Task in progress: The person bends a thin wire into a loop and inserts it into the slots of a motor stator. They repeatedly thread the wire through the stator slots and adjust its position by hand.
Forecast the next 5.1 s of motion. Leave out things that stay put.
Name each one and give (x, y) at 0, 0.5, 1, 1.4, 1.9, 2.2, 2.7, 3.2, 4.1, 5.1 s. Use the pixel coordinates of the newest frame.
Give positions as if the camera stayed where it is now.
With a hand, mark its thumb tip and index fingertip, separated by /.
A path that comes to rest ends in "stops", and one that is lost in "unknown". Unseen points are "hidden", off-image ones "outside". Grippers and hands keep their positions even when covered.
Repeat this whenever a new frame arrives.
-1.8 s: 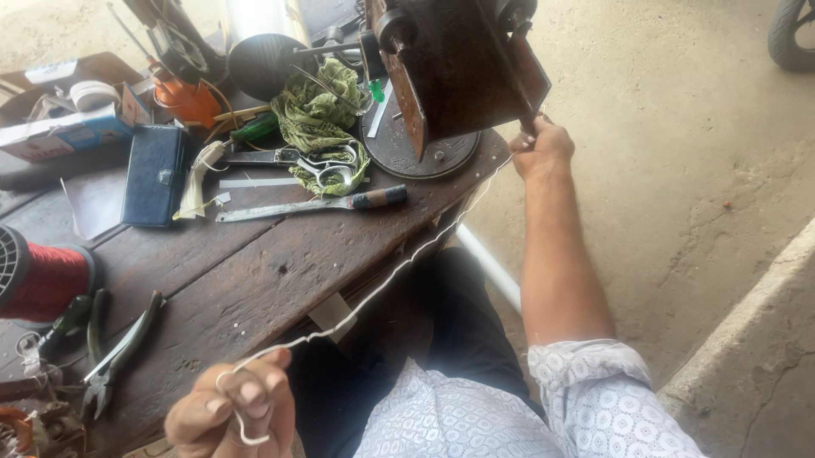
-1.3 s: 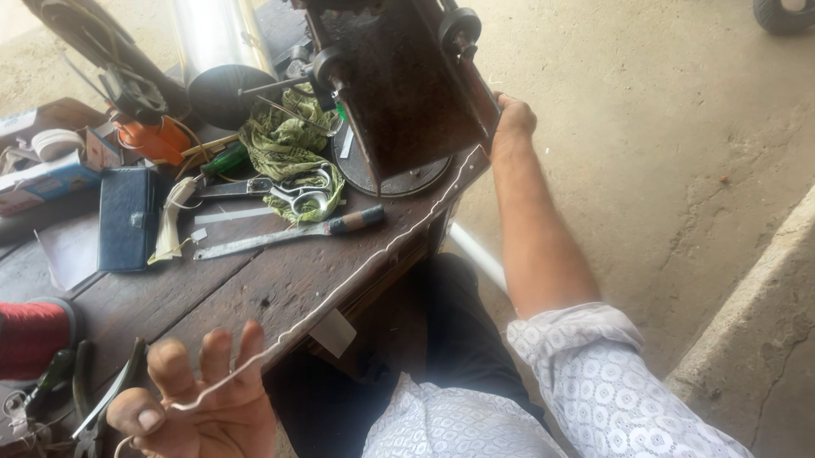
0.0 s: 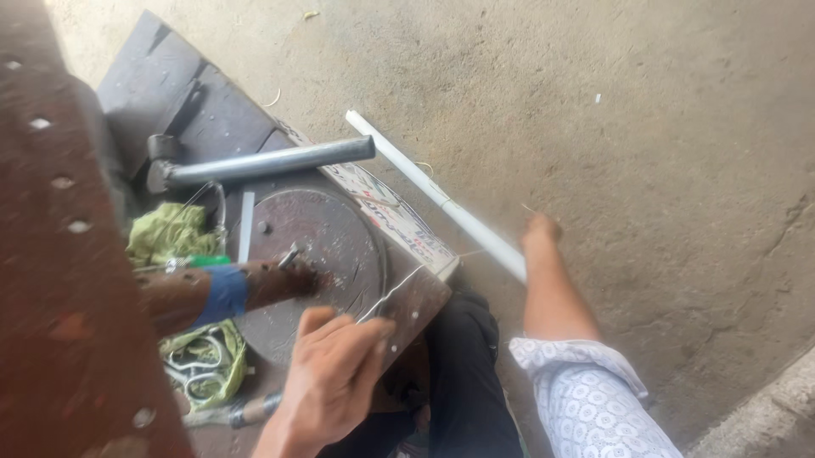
thin white wire: (423, 266) (434, 254) (364, 311) (305, 432) (371, 299) (409, 261) (490, 313) (432, 402) outside outside
left hand: (378, 343)/(385, 329) (383, 321)/(386, 311) outside outside (298, 456)/(301, 439) (324, 356)/(328, 341) (439, 272)/(446, 265) outside outside outside
right hand: (537, 214)/(535, 217) (560, 188)/(556, 190) (451, 152)/(439, 151) (436, 167)/(425, 167) (467, 177)/(462, 178) (521, 249)/(514, 245) (611, 345)/(610, 343) (656, 329)/(655, 326) outside outside

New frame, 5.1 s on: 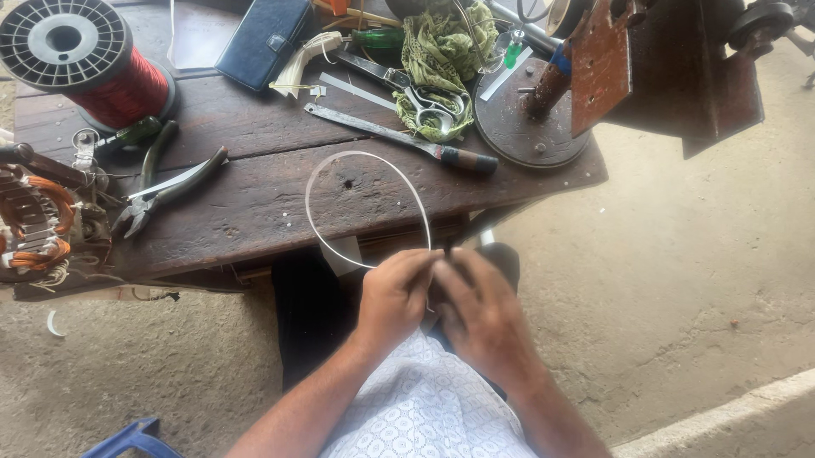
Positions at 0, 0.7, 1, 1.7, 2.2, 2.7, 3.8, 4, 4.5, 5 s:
thin white wire: (359, 153) (393, 167) (393, 168) (373, 149) (364, 161) (354, 170) (352, 133) (347, 139) (328, 139) (320, 152)
left hand: (429, 266)/(439, 252) (427, 270)/(426, 226) (440, 275)/(443, 271) (424, 274)/(433, 267) (429, 278)/(417, 272) (418, 264)/(409, 270) (392, 277)/(402, 277) (392, 276)/(394, 270) (392, 271)/(387, 270) (404, 277)/(408, 265)
right hand: (437, 302)/(443, 264) (465, 273)/(462, 266) (456, 275)/(466, 268) (462, 273)/(453, 266) (448, 277)/(436, 268) (435, 280)/(427, 268) (443, 267)/(433, 264) (434, 264)/(426, 261) (430, 269)/(421, 260) (427, 268)/(426, 258)

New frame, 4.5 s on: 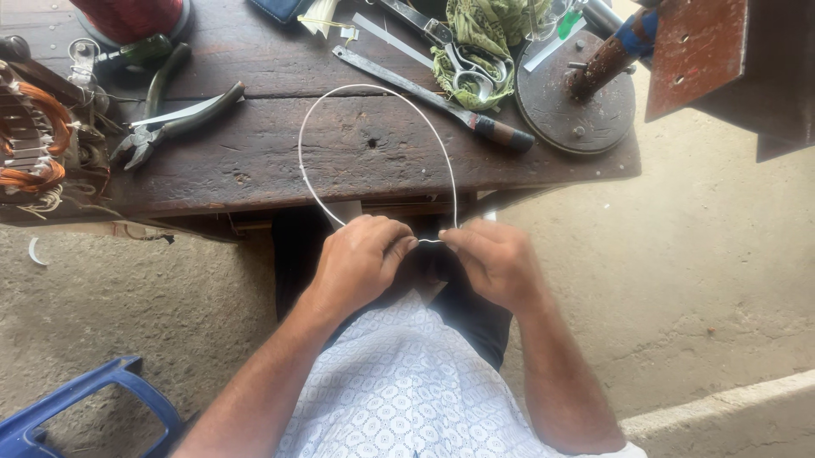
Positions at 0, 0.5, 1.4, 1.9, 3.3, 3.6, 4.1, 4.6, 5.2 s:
thin white wire: (369, 85) (358, 99) (347, 115) (367, 121) (549, 66) (595, 109) (624, 132) (614, 135) (637, 211)
left hand: (412, 240)/(406, 238) (424, 249)/(430, 237) (445, 235)/(449, 236) (446, 225)/(451, 193) (533, 179)/(531, 101) (536, 172)/(545, 151) (542, 193)/(554, 187) (515, 199)/(530, 192) (492, 131)/(492, 159)
right hand: (453, 245)/(446, 233) (449, 243)/(450, 233) (442, 258)/(473, 200) (451, 244)/(452, 222) (692, 311)/(708, 303) (700, 311)/(720, 303) (738, 319)/(727, 319) (700, 308)/(681, 316) (799, 376)/(803, 366)

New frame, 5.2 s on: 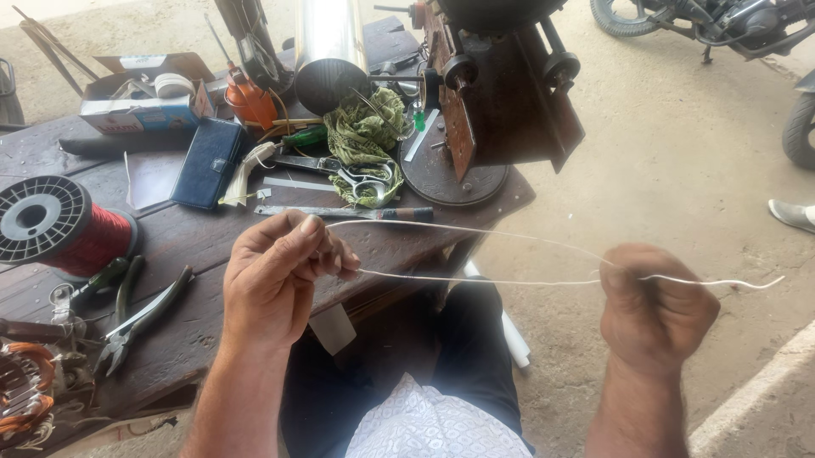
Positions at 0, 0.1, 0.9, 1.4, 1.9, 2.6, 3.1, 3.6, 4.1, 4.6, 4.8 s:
thin white wire: (433, 226) (436, 193) (774, 223) (636, 91) (606, 73) (594, 61) (588, 24) outside outside (421, 2) (414, 1)
ribbed motor stator: (497, 13) (497, 13) outside outside outside outside outside outside outside outside outside
rusty swivel stator stand: (507, 95) (507, 95) (525, 102) (487, 75) (485, 82) (490, 75) (492, 71) (462, 73) (455, 69) (516, 88) (509, 80)
left hand: (306, 228)/(320, 243) (319, 209)/(340, 219) (503, 163)/(512, 131) (591, 137)/(576, 130) (599, 134)/(587, 125) (596, 145)/(585, 130) (620, 140)/(600, 128) (627, 125)/(635, 89) (324, 14)/(323, 16) (365, 74)/(364, 74) outside
right hand: (620, 277)/(619, 268) (630, 276)/(628, 270) (801, 209)/(794, 213) (810, 102)/(813, 110) (768, 79)/(775, 85) (756, 66)/(756, 81) (704, 23)/(696, 44) outside outside outside outside

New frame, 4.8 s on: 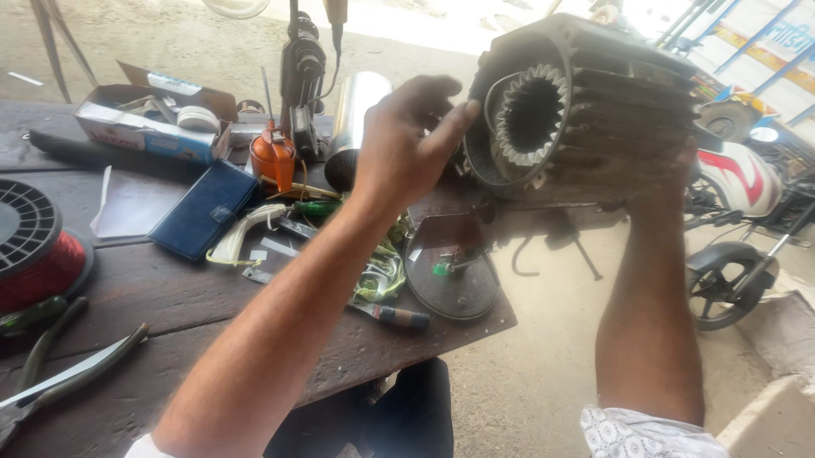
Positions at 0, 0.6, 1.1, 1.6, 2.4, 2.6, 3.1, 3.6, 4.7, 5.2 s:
thin white wire: (488, 114) (518, 88) (531, 97) (525, 94) (524, 95) (510, 88) (493, 98) (491, 98) (494, 92) (498, 91)
left hand: (471, 114)/(458, 96) (500, 100)/(510, 79) (498, 116)/(511, 96) (490, 109)/(497, 96) (489, 122)/(501, 93) (488, 118)/(499, 86) (495, 144)/(503, 135) (484, 152)/(500, 126) (473, 149)/(497, 105) (476, 150)/(505, 87)
right hand: (682, 116)/(652, 99) (695, 133)/(671, 114) (644, 125)/(651, 102) (659, 114)/(639, 92) (673, 110)/(650, 85) (668, 110)/(646, 87) (680, 120)/(645, 99) (673, 124)/(641, 103) (671, 122)/(643, 91) (669, 124)/(643, 93)

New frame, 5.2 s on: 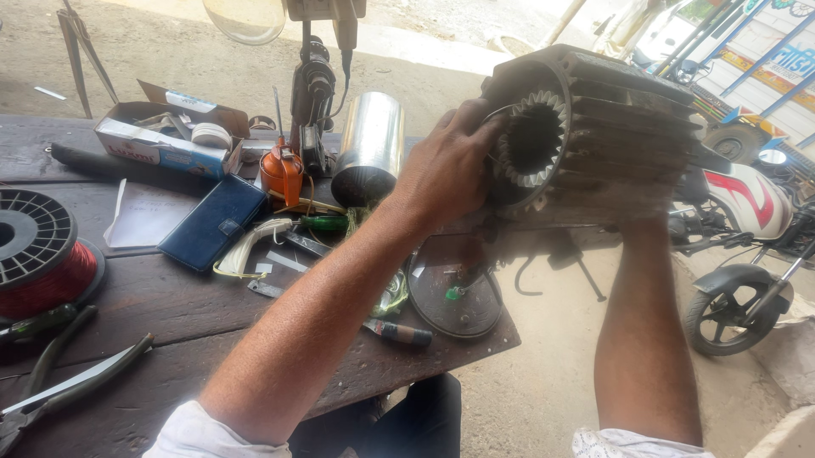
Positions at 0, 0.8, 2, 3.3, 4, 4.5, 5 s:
thin white wire: (497, 111) (495, 114) (490, 118) (490, 129) (493, 122) stops
ribbed motor stator: (586, 134) (586, 134) (577, 145) (563, 168) (569, 164) (568, 163) (572, 157)
rusty swivel stator stand: (554, 235) (554, 235) (540, 241) (535, 252) (535, 252) (534, 249) (536, 244)
left hand: (474, 169)/(503, 108) (486, 136)/(489, 101) (493, 120)/(480, 125) (485, 150)/(488, 152) (499, 129)/(482, 129) (503, 123)/(478, 129) (489, 155)/(483, 153)
right hand: (664, 145)/(638, 114) (621, 141)/(618, 112) (622, 142)/(624, 116) (601, 178)/(609, 153) (584, 152)/(602, 122) (582, 148)/(597, 123) (598, 149)/(606, 125)

